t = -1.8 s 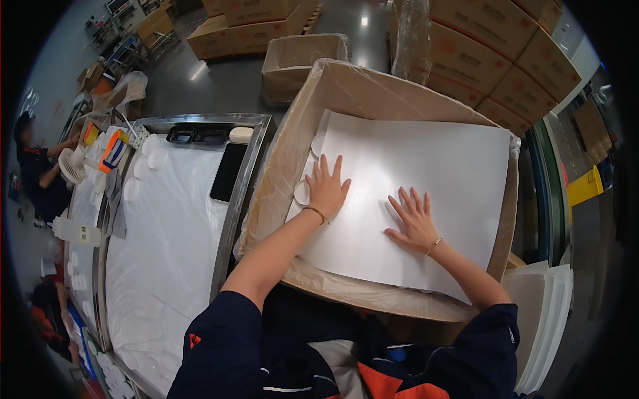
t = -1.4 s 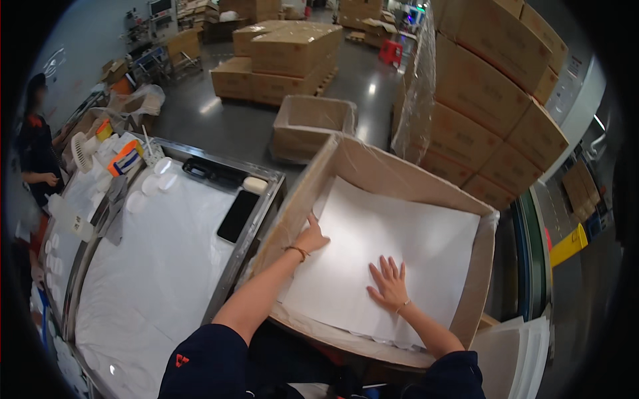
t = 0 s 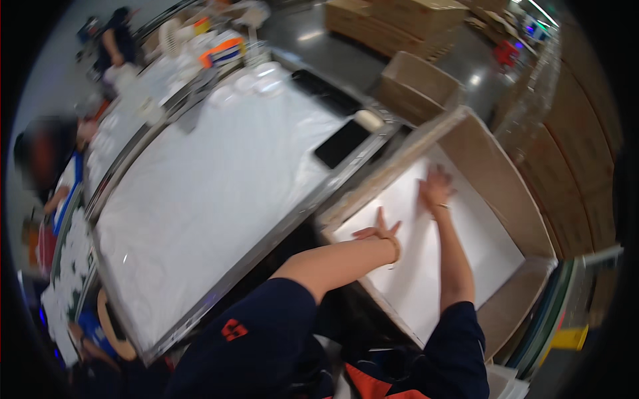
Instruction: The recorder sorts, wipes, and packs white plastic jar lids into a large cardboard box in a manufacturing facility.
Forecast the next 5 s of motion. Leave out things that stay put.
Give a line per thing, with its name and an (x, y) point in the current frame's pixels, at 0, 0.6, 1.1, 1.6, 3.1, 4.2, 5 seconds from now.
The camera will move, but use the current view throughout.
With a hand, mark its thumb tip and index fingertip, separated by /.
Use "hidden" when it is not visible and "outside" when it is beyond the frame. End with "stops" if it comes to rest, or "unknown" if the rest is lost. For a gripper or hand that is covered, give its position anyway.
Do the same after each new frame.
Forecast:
white liner sheet: (429, 244) (399, 264) stops
bunch of three white lids: hidden hidden hidden hidden (220, 230) (290, 256) (307, 263)
bunch of white lids: hidden (134, 284) (134, 284) (143, 278) (173, 248) (146, 287) (152, 278)
left hand: (359, 248)/(390, 230) (399, 283)/(415, 260) (142, 322)/(131, 297) (142, 285)/(129, 267) (178, 261)/(167, 238) (142, 287)/(133, 274) (151, 282)/(148, 270)

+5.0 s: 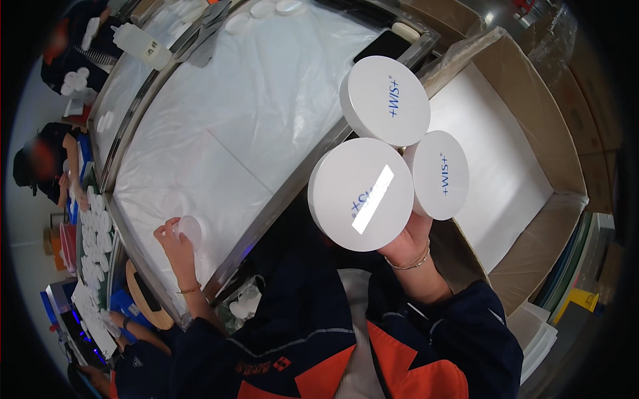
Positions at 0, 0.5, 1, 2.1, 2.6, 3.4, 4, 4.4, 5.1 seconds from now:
bunch of three white lids: (391, 156) (438, 164) (491, 199) (472, 207) (474, 207) (476, 207) (470, 209) (468, 206) (448, 183)
bunch of white lids: (182, 227) (193, 215) (320, 165) (446, 131) (484, 185) (449, 168) (279, 41) (455, 137) (425, 146)
left hand: (181, 232)/(176, 219) (189, 226)/(188, 212) (245, 183)/(245, 149) (421, 129)/(435, 117) (461, 161)/(482, 154) (396, 153)/(425, 132) (267, 45)/(279, 23) (461, 146)/(481, 145) (402, 144)/(424, 122)
right hand: (435, 179)/(389, 144) (468, 190)/(420, 142) (495, 201)/(497, 195) (467, 211)/(472, 203) (458, 213)/(461, 201) (463, 212)/(468, 202) (460, 210)/(465, 200) (457, 208)/(462, 199) (438, 194)/(437, 176)

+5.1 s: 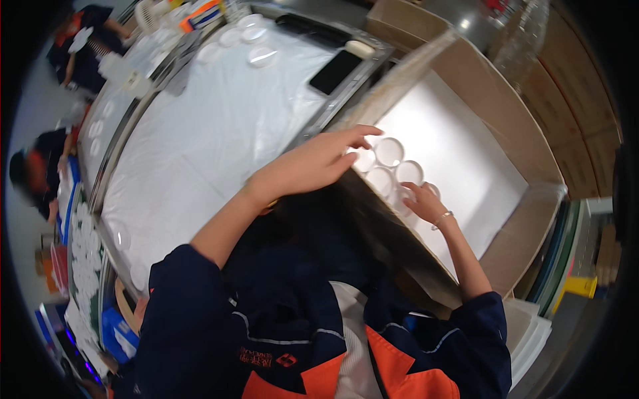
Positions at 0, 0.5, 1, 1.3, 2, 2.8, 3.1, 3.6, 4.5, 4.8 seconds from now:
pair of white lids: hidden (134, 265) (129, 251) (159, 236) (198, 199) (262, 197) (284, 198) (471, 234) (418, 234) (429, 229)
left hand: (350, 158)/(371, 135) (159, 268)/(141, 255) (131, 253)/(124, 241) (167, 229)/(161, 229) (208, 201)/(203, 191) (245, 200)/(284, 176) (253, 194)/(304, 174) (460, 232)/(459, 226) (412, 202)/(414, 201) (363, 166)/(360, 163)
right hand: (405, 203)/(403, 185) (406, 166)/(393, 146) (412, 168)/(403, 149) (405, 162)/(402, 134) (352, 197)/(339, 172) (350, 211)/(342, 179) (375, 200)/(368, 175) (528, 195)/(528, 186) (441, 230)/(444, 225) (434, 225)/(439, 221)

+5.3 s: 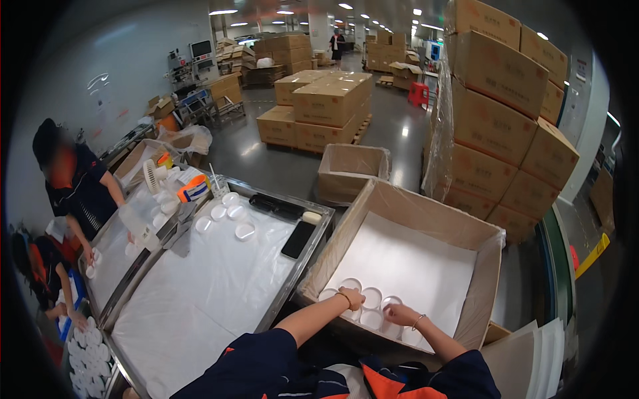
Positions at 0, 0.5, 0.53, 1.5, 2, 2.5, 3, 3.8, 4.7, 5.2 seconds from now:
bunch of four white lids: (226, 219) (226, 219) (226, 219) (226, 219) (226, 219) (226, 219) (226, 220) (234, 242) (263, 313) (260, 310)
left hand: (355, 304)/(363, 300) (313, 370)/(317, 368) (309, 376)/(312, 374) (319, 384)/(320, 382) (289, 334)/(288, 334) (262, 316)/(263, 314) (236, 223)/(221, 214) (228, 253)/(234, 243) (236, 326)/(252, 306) (244, 327)/(257, 308)
right hand: (385, 316)/(386, 308) (348, 367)/(342, 366) (349, 372)/(343, 372) (348, 381)/(346, 380) (320, 344)/(326, 340) (321, 353)/(319, 344) (323, 366)/(314, 357) (323, 360)/(316, 352) (326, 346)/(319, 338) (327, 345)/(321, 337)

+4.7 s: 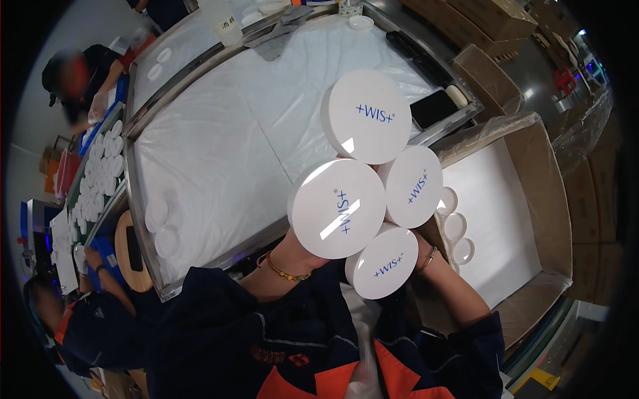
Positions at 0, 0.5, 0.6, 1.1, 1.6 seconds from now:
left hand: (315, 187)/(356, 165) (330, 197)/(363, 172) (322, 190)/(362, 172) (332, 190)/(367, 164) (312, 196)/(356, 165)

